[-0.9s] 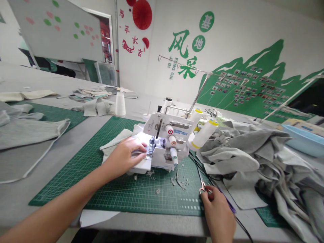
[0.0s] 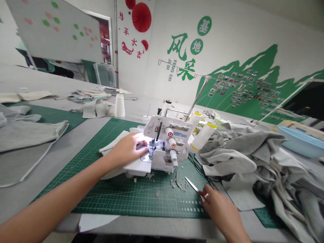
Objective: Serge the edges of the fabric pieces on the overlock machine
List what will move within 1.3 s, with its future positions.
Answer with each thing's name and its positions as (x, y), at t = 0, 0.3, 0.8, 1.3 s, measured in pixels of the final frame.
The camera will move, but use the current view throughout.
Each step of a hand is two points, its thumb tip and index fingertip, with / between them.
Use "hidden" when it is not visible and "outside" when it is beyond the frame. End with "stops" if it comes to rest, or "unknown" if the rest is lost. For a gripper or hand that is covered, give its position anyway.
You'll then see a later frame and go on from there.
rose-gold scissors: (198, 192) (200, 192) (153, 185) (138, 160)
left hand: (148, 148)/(146, 149) (145, 144)/(148, 141) (144, 145)/(145, 147) (139, 147)/(139, 151)
right hand: (208, 200)/(203, 198) (206, 199)/(202, 196) (148, 195)/(150, 207) (140, 150)/(140, 172)

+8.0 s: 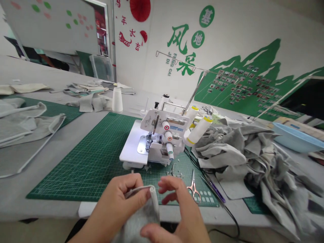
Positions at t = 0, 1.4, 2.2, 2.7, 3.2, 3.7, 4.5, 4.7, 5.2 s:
light grey fabric piece: (141, 216) (117, 200) (103, 185) (104, 182) (103, 183) (104, 182) (106, 180) (107, 178) (109, 175)
right hand: (146, 234)/(157, 188) (130, 183)/(121, 183) (149, 152)/(149, 157) (152, 155)/(150, 160) (153, 167)/(150, 175) (151, 168)/(149, 176) (150, 170)/(146, 172) (149, 171)/(141, 173) (129, 191)/(127, 195)

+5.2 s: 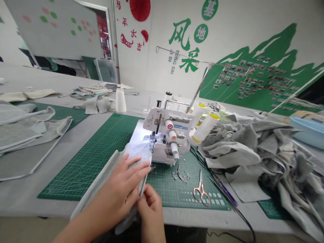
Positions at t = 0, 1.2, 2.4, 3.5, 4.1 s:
left hand: (133, 182)/(151, 169) (143, 184)/(150, 164) (149, 177)/(154, 158) (149, 188)/(154, 165) (150, 179)/(153, 159)
right hand: (132, 193)/(130, 197) (142, 185)/(138, 188) (142, 184)/(139, 190) (141, 192)/(143, 192) (139, 191)/(144, 193)

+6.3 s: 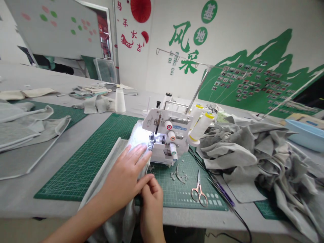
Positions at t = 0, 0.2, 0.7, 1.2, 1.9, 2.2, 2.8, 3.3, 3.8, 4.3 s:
light grey fabric piece: (111, 170) (112, 170) (114, 169) (113, 167) (114, 166) (114, 166) (114, 164) (117, 160) stops
left hand: (149, 171)/(152, 153) (149, 175)/(153, 157) (147, 187)/(151, 165) (139, 181)/(150, 164) (140, 178)/(150, 163) (142, 177)/(150, 163) (146, 169)/(152, 155) (144, 180)/(151, 163) (146, 180)/(152, 163) (146, 173)/(152, 158)
right hand: (141, 179)/(138, 183) (143, 179)/(143, 179) (139, 183)/(143, 187) (145, 187)/(145, 191) (133, 200)/(132, 207) (129, 202)/(133, 209) (134, 194)/(138, 198) (130, 189)/(128, 200) (134, 197)/(134, 204) (135, 188)/(136, 195)

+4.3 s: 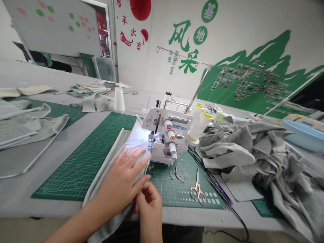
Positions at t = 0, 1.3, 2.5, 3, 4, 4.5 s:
light grey fabric piece: (115, 159) (121, 149) (126, 146) (127, 146) (126, 142) (126, 140)
left hand: (145, 173)/(151, 157) (147, 172)/(151, 156) (144, 178)/(151, 162) (138, 176)/(148, 165) (143, 168)/(150, 152) (149, 166)/(149, 145)
right hand: (134, 188)/(135, 195) (140, 185)/(134, 198) (149, 180)/(148, 172) (146, 176)/(146, 160) (145, 176)/(151, 160) (147, 178)/(150, 162)

